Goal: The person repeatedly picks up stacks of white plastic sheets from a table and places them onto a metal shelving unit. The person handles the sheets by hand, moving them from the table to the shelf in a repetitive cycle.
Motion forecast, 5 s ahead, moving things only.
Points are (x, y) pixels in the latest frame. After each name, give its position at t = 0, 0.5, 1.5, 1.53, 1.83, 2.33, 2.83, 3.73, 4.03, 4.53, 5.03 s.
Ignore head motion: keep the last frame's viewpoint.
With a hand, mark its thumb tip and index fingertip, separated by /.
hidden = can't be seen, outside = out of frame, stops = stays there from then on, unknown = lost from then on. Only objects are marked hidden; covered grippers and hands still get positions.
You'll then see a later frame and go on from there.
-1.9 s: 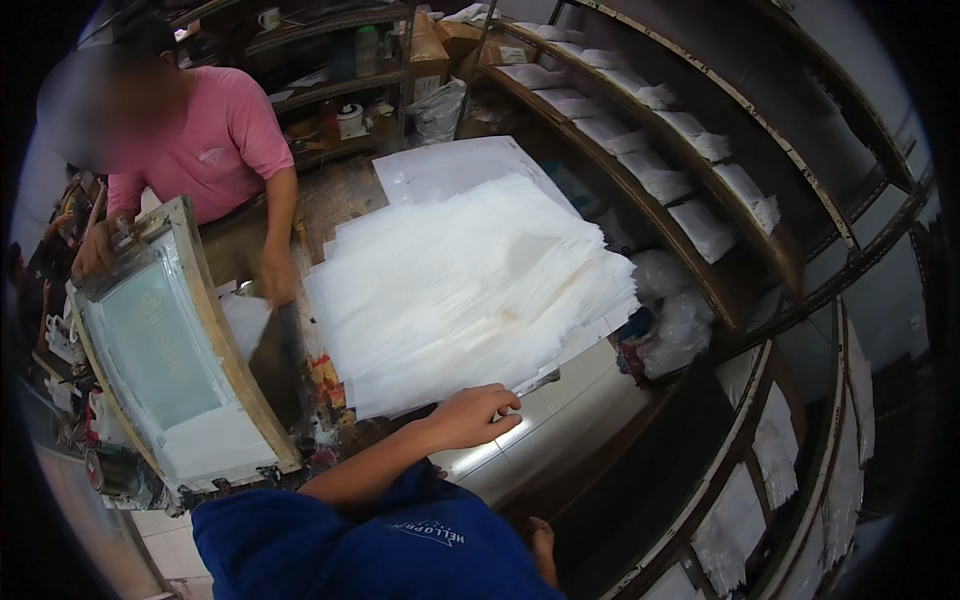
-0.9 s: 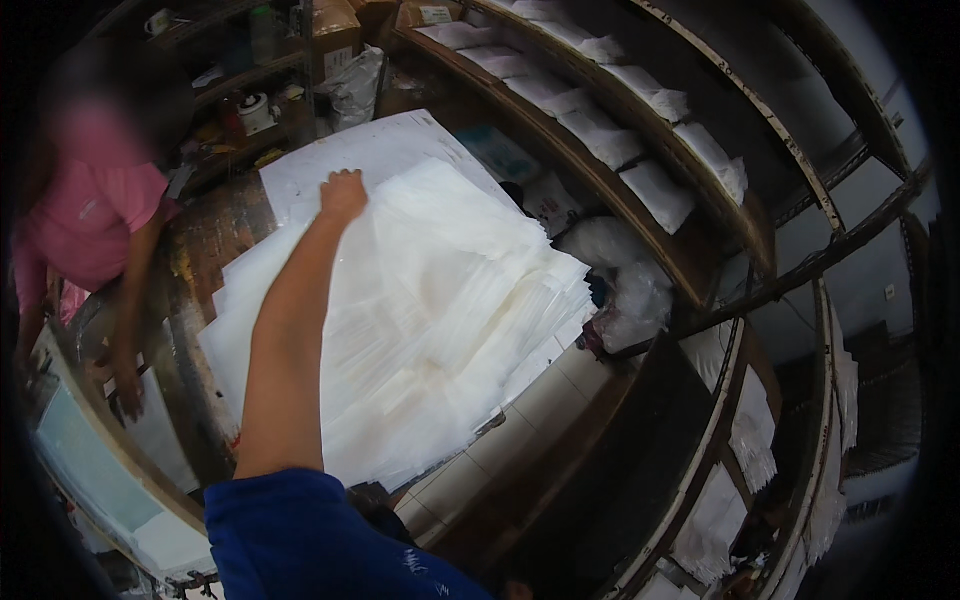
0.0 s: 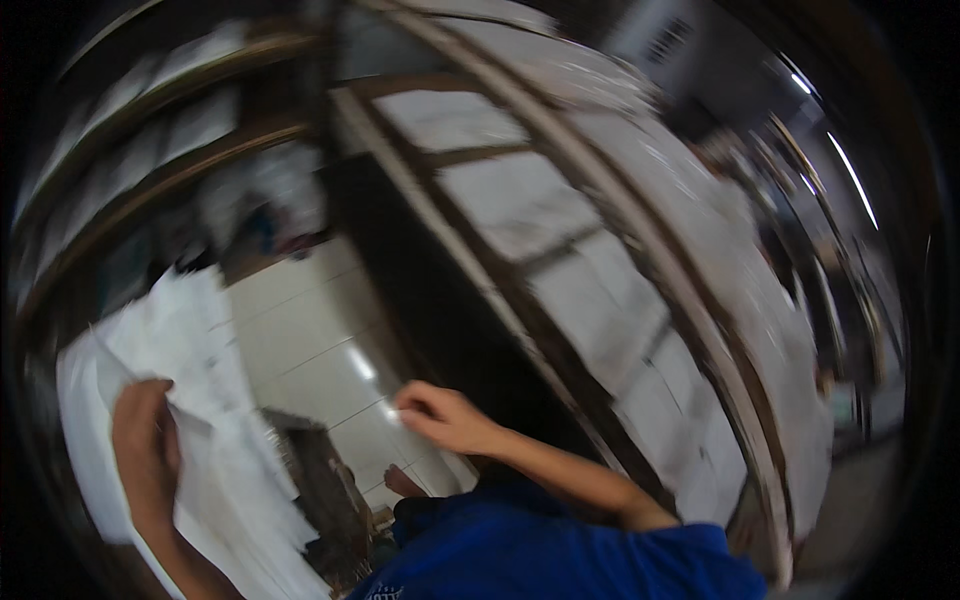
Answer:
translucent printed plastic sheet: (158, 417) (509, 480) (713, 466) (712, 465) (709, 458) hidden hidden hidden hidden hidden hidden
translucent printed plastic sheet: hidden hidden hidden hidden hidden hidden outside (217, 514) (203, 525) (444, 515) (631, 471)
left hand: (159, 414)/(161, 382) (576, 492)/(605, 456) (487, 559)/(480, 553) (486, 559)/(478, 553) (481, 549)/(471, 542) (502, 538)/(492, 532) (458, 535)/(445, 525) (165, 502)/(163, 501) (150, 491)/(148, 489) (516, 494)/(525, 471) (526, 509)/(523, 492)
right hand: (406, 419)/(406, 411) (581, 492)/(577, 480) (743, 469)/(744, 469) (743, 468)/(743, 467) (742, 464)/(743, 464) (732, 420)/(732, 417) (598, 463)/(592, 459) (497, 465)/(495, 462) (482, 462)/(477, 455) (520, 494)/(515, 479) (687, 490)/(686, 489)

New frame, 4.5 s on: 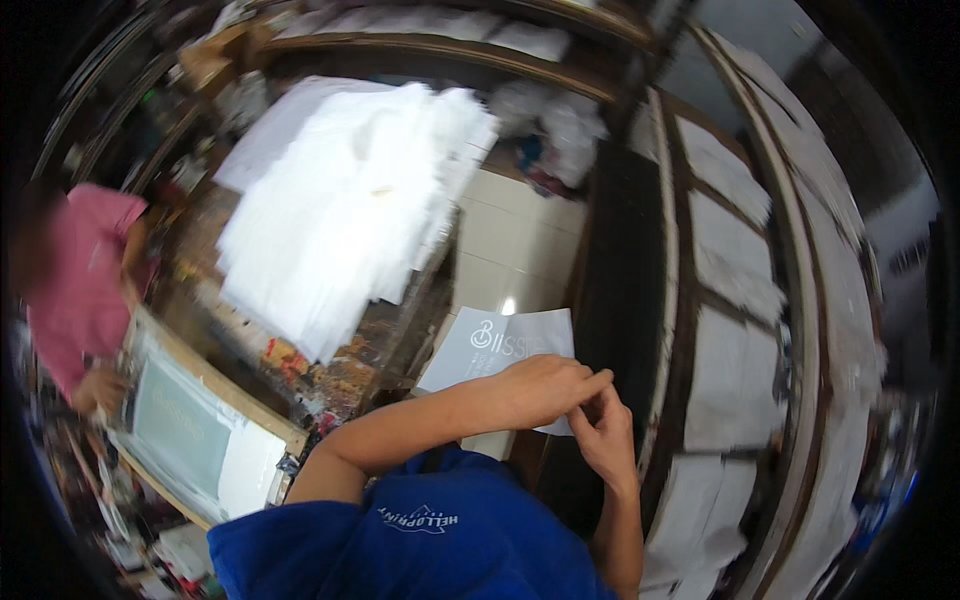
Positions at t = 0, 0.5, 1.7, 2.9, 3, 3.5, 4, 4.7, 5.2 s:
translucent printed plastic sheet: (502, 364) (628, 526) outside hidden hidden hidden hidden hidden hidden
translucent printed plastic sheet: hidden hidden hidden (259, 225) (259, 225) (334, 207) (341, 167) (661, 358) hidden
left hand: (569, 398)/(595, 385) (561, 420)/(574, 405) (518, 447)/(519, 433) (367, 264)/(363, 252) (336, 225)/(330, 216) (312, 175)/(313, 174) (344, 132)/(352, 123) (607, 334)/(638, 298) (532, 364)/(544, 344)
right hand: (571, 402)/(579, 390) (644, 589)/(643, 588) outside (544, 355)/(545, 348) (551, 352)/(552, 346) (559, 382)/(561, 376) (548, 315)/(549, 311) (678, 409)/(684, 406) (707, 572)/(708, 572)

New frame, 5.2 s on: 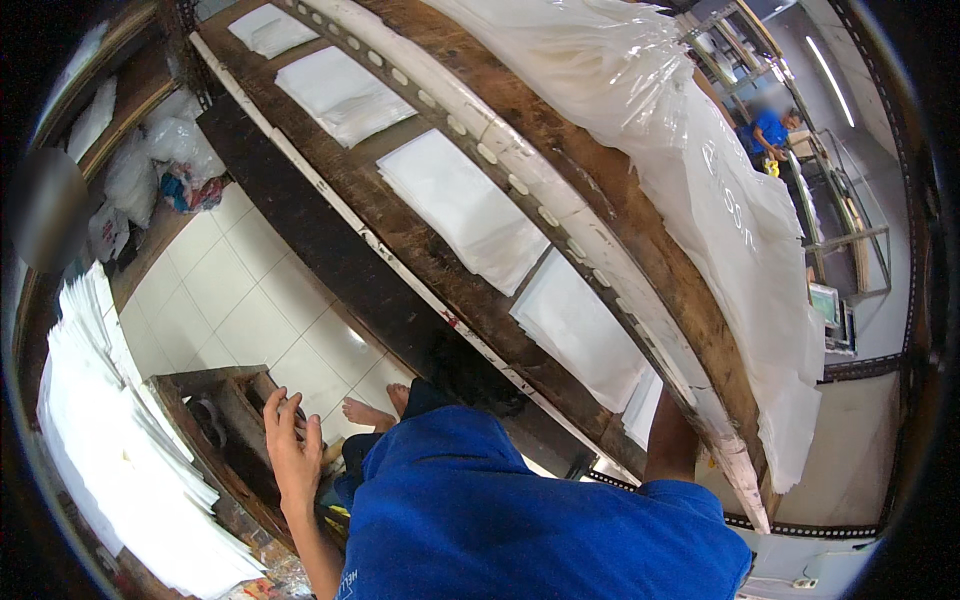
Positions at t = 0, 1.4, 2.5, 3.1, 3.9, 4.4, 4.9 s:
translucent printed plastic sheet: hidden hidden (130, 460) (133, 454) (160, 408) (495, 282) (603, 325)
left hand: (309, 420)/(294, 396) (245, 472)/(230, 458) (104, 453)/(103, 457) (103, 455)/(104, 460) (220, 434)/(206, 412) (289, 412)/(276, 387) (283, 418)/(272, 400)
right hand: (670, 319)/(671, 318) (304, 361)/(300, 358) (304, 331)/(304, 327) (295, 349)/(295, 340) (204, 429)/(189, 402) (575, 316)/(575, 314) (639, 358)/(647, 360)

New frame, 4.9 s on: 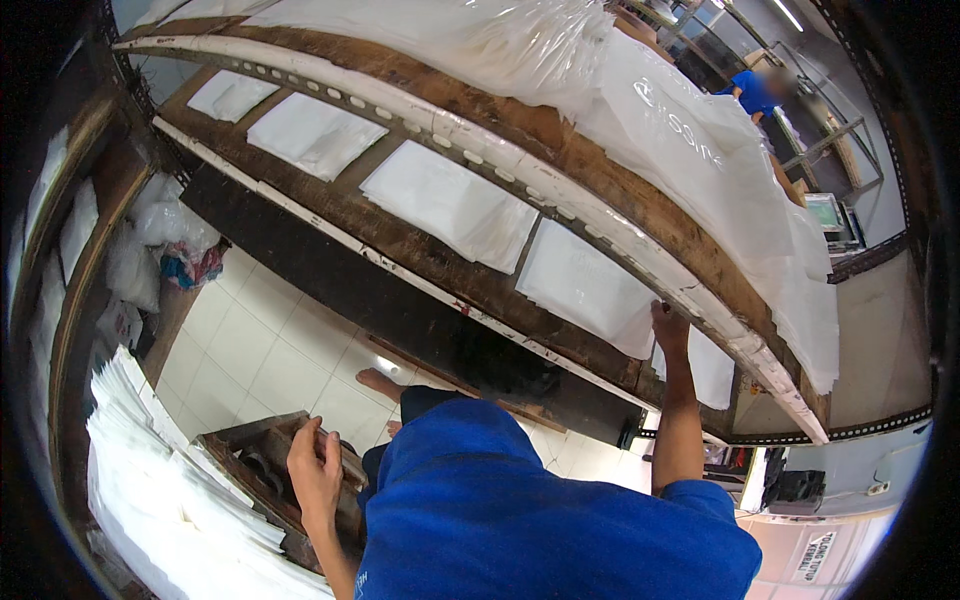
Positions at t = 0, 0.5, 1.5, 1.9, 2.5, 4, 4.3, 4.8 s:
translucent printed plastic sheet: (612, 282) (585, 230) hidden hidden hidden hidden hidden hidden
translucent printed plastic sheet: hidden hidden outside outside (192, 518) (382, 181) (498, 138) (506, 143)
left hand: (331, 435)/(318, 421) (332, 447)/(316, 435) (325, 498)/(320, 498) (197, 553)/(194, 554) (160, 546)/(158, 543) (244, 335)/(220, 304) (296, 380)/(284, 367) (295, 387)/(283, 374)
right hand: (654, 304)/(662, 305) (581, 249)/(581, 246) (311, 368)/(317, 365) (308, 341)/(314, 337) (310, 326)/(320, 325) (471, 148)/(472, 146) (560, 143)/(560, 143) (561, 157)/(564, 154)

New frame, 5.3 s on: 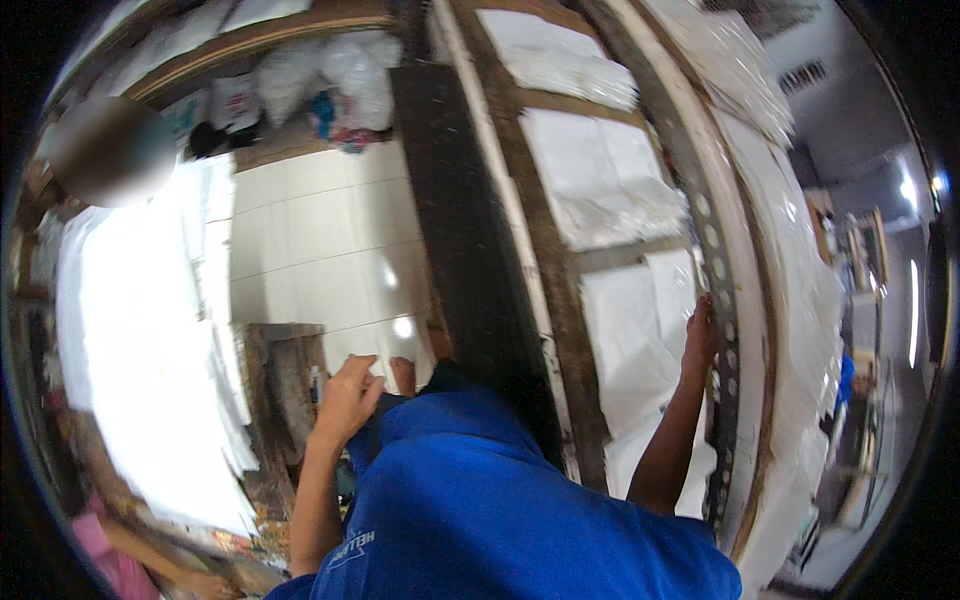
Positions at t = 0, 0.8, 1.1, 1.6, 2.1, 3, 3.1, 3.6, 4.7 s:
translucent printed plastic sheet: hidden (125, 482) (125, 482) (144, 346) (118, 389) (257, 394) (261, 389) (314, 319) hidden
left hand: (379, 380)/(374, 359) (272, 442)/(262, 431) (130, 394)/(124, 391) (113, 352)/(110, 349) (152, 388)/(145, 373) (224, 395)/(235, 356) (219, 388)/(232, 349) (247, 371)/(262, 348) (343, 384)/(353, 375)
right hand: (702, 315)/(704, 306) (376, 321)/(374, 315) (383, 318)/(383, 311) (405, 327)/(408, 321) (250, 345)/(253, 348) (354, 367)/(341, 352) (365, 364)/(351, 348) (402, 329)/(392, 314) (687, 358)/(701, 344)

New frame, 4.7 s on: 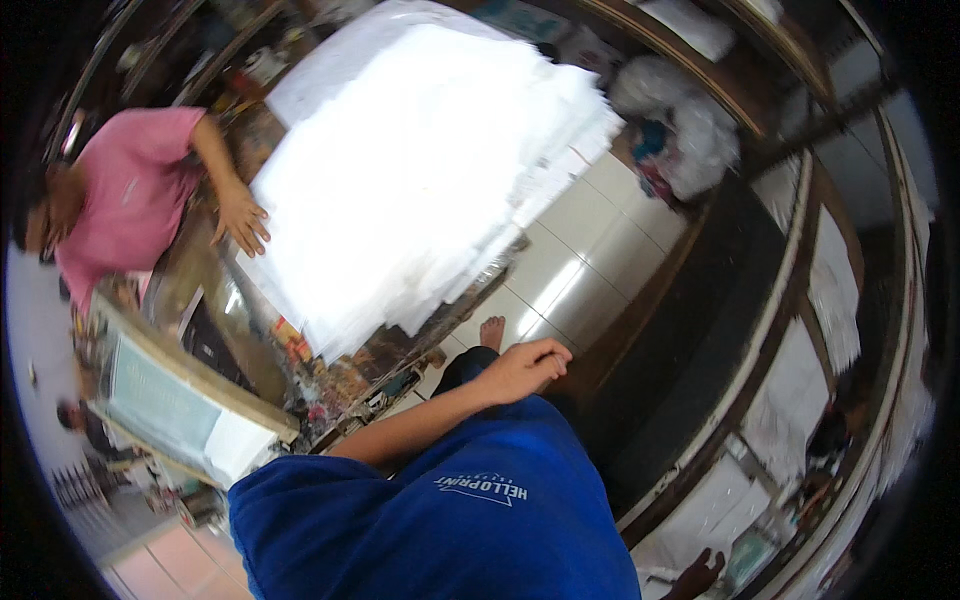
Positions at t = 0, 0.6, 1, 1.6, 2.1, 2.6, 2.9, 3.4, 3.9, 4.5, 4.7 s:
small stack of blank white plastic sheets: hidden (344, 285) (338, 266) (334, 284) (254, 237) (264, 203) (287, 224) (283, 241) (270, 259) stops
left hand: (560, 362)/(567, 361) (378, 338)/(354, 310) (360, 320)/(357, 310) (339, 334)/(340, 320) (187, 215)/(191, 200) (284, 240)/(281, 229) (314, 265)/(308, 251) (320, 288)/(305, 256) (384, 295)/(374, 258) (425, 323)/(425, 300) (440, 312)/(442, 293)
right hand: (710, 551)/(724, 551) (592, 374)/(596, 354) (594, 376)/(599, 359) (589, 365)/(594, 348) (586, 358)/(590, 341) (576, 354)/(582, 338) (575, 350)/(583, 334) (570, 346)/(577, 331) (566, 345)/(572, 331) (573, 347)/(576, 333) (579, 336)/(585, 322)

